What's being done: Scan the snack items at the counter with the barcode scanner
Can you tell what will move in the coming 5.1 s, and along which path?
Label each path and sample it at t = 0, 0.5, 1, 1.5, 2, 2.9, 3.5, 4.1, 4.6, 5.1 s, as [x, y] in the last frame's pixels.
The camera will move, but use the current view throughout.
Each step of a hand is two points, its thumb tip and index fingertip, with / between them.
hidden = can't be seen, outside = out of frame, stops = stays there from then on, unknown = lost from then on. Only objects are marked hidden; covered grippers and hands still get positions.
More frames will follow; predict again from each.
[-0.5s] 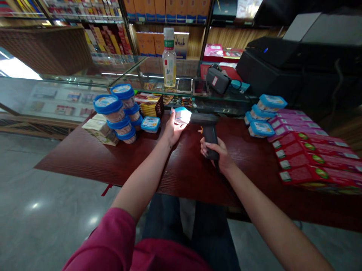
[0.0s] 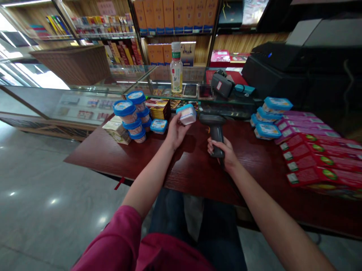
black handheld barcode scanner: [215, 131] [203, 135] [198, 137] [261, 127] [294, 129] [241, 135] [223, 130] [227, 131] [207, 132] [199, 130]
small rectangular blue-lidded snack tub: [187, 114] [161, 120] stops
small rectangular blue-lidded snack tub: [268, 132] [268, 132] [268, 132] [268, 132] [265, 131] [202, 121] [193, 115] [198, 120] [157, 111] [156, 112]
left hand: [180, 111]/[185, 112] [165, 123]/[161, 117] [159, 126]/[163, 117] [214, 137]/[222, 124] [261, 135]/[267, 131] [205, 127]/[197, 115] [188, 113]/[191, 115] [197, 122]/[193, 114] [160, 117]/[152, 111] [161, 117]/[151, 110]
right hand: [211, 141]/[212, 139] [199, 146]/[201, 145] [195, 147]/[197, 145] [243, 139]/[256, 130] [265, 137]/[287, 130] [232, 140]/[235, 136] [220, 138]/[219, 136] [223, 139]/[221, 138] [202, 140]/[201, 140] [196, 138]/[194, 138]

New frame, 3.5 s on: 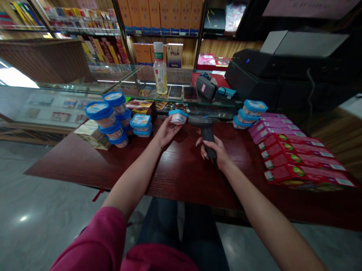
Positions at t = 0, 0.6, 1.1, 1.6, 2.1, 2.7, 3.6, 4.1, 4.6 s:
black handheld barcode scanner: [206, 132] [210, 133] [190, 135] [182, 133] [210, 131] [269, 132] [260, 130] [213, 132] [205, 133]
small rectangular blue-lidded snack tub: [178, 117] [183, 122] [139, 113] stops
small rectangular blue-lidded snack tub: [255, 108] [255, 108] [255, 108] [255, 108] [255, 108] [255, 108] [224, 106] [174, 121] [174, 121]
left hand: [173, 115]/[176, 117] [182, 124]/[178, 116] [143, 119]/[133, 113] [144, 120]/[132, 112] [149, 130]/[135, 120] [231, 130]/[232, 115] [216, 109]/[218, 106] [169, 116]/[172, 116] [167, 115]/[173, 117]
right hand: [204, 141]/[202, 138] [206, 141]/[205, 141] [186, 143]/[185, 142] [179, 142]/[178, 141] [206, 136]/[205, 137] [252, 137]/[260, 136] [246, 135]/[251, 134] [209, 138]/[208, 138] [203, 141]/[200, 139]

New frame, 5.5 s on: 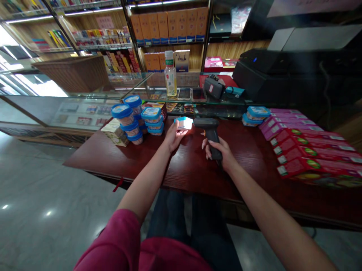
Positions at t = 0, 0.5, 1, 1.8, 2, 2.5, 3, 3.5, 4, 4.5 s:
black handheld barcode scanner: [211, 134] [210, 136] [213, 134] [285, 124] [285, 124] [271, 122] [228, 127] [212, 132] [211, 134] [218, 133]
small rectangular blue-lidded snack tub: [184, 123] [148, 142] [149, 140] stops
small rectangular blue-lidded snack tub: [258, 113] [258, 113] [258, 113] [258, 113] [258, 112] [237, 115] [188, 122] [186, 121] [186, 120] [182, 126]
left hand: [178, 118]/[182, 120] [154, 147]/[147, 139] [151, 147]/[154, 139] [247, 128]/[246, 112] [256, 121]/[252, 106] [236, 117]/[228, 109] [185, 122]/[188, 118] [175, 115]/[187, 115] [173, 116]/[187, 114] [176, 123]/[176, 118]
right hand: [209, 141]/[205, 137] [208, 143]/[205, 140] [211, 140]/[210, 140] [264, 130]/[279, 124] [267, 129]/[283, 125] [255, 129]/[259, 126] [221, 134]/[223, 133] [208, 140]/[208, 140] [205, 145]/[206, 139] [211, 142]/[213, 141]

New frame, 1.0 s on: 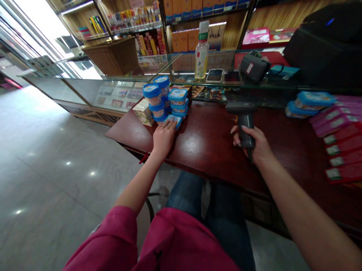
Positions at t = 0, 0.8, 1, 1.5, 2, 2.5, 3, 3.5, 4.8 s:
black handheld barcode scanner: [245, 120] [357, 115] [356, 115] [333, 111] [266, 113] [244, 118] [242, 119] [251, 118] [259, 121]
small rectangular blue-lidded snack tub: [315, 100] [315, 100] [314, 99] [281, 101] [215, 107] [212, 106] [212, 105] [209, 110] [173, 114]
left hand: [174, 129]/[177, 122] [290, 119]/[294, 99] [306, 111]/[306, 91] [278, 104]/[268, 94] [211, 107]/[215, 102] [200, 99]/[215, 100] [199, 100]/[214, 99] [203, 105]/[202, 101] [181, 120]/[164, 114]
right hand: [241, 127]/[238, 127] [318, 121]/[345, 115] [324, 120]/[352, 117] [305, 119]/[311, 116] [255, 121]/[256, 121] [238, 126]/[236, 126] [233, 131]/[234, 125] [241, 129]/[242, 128] [252, 131]/[250, 129]

